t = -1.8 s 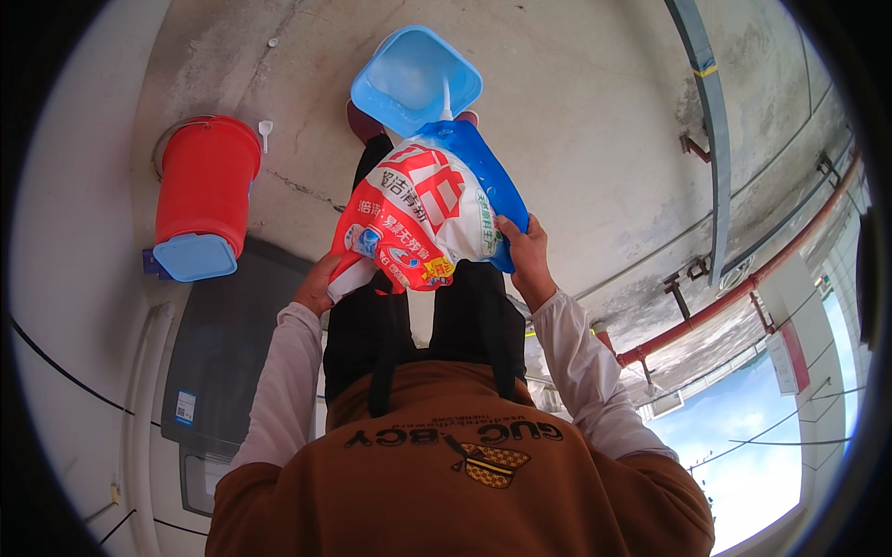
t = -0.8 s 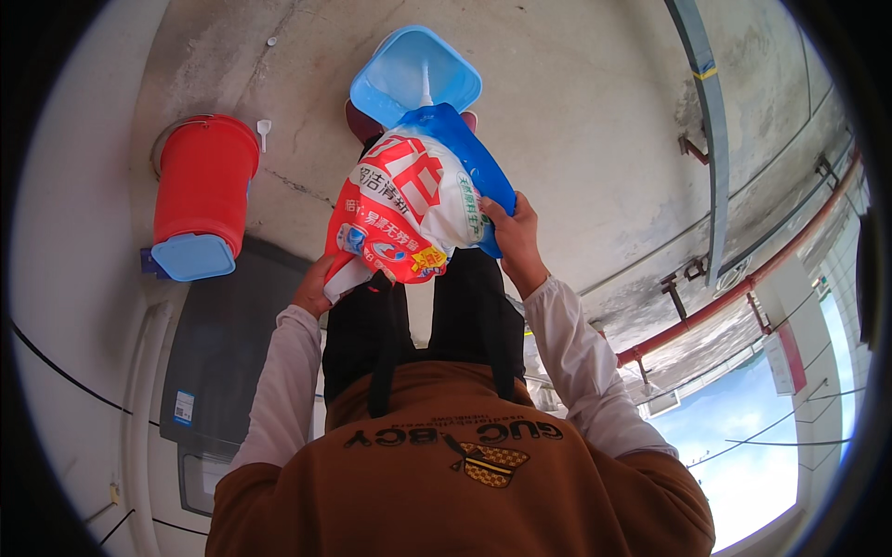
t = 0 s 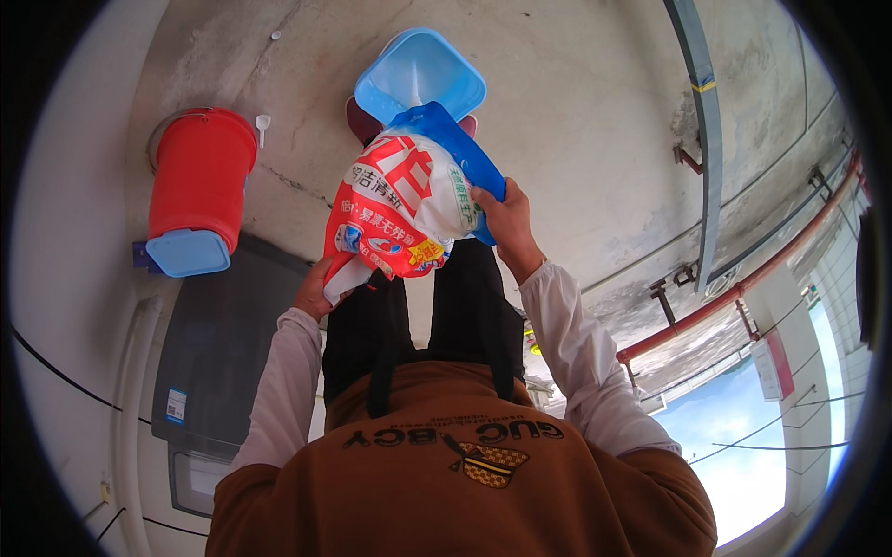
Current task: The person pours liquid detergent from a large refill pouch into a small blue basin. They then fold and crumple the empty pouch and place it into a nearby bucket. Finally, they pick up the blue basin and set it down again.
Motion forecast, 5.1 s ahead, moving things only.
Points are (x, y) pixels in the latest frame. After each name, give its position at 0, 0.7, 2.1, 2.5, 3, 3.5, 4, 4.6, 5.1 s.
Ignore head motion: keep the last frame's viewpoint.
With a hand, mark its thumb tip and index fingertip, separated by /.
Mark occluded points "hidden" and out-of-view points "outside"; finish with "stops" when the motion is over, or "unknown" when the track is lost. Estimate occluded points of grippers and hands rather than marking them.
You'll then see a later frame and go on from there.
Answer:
right hand: (476, 189)/(482, 189) (473, 183)/(481, 181) (471, 178)/(479, 173) (471, 178)/(477, 174) (482, 167)/(480, 172) (482, 169)/(481, 174) (482, 172)/(481, 177) (485, 173)/(484, 179) (490, 193)/(486, 196)

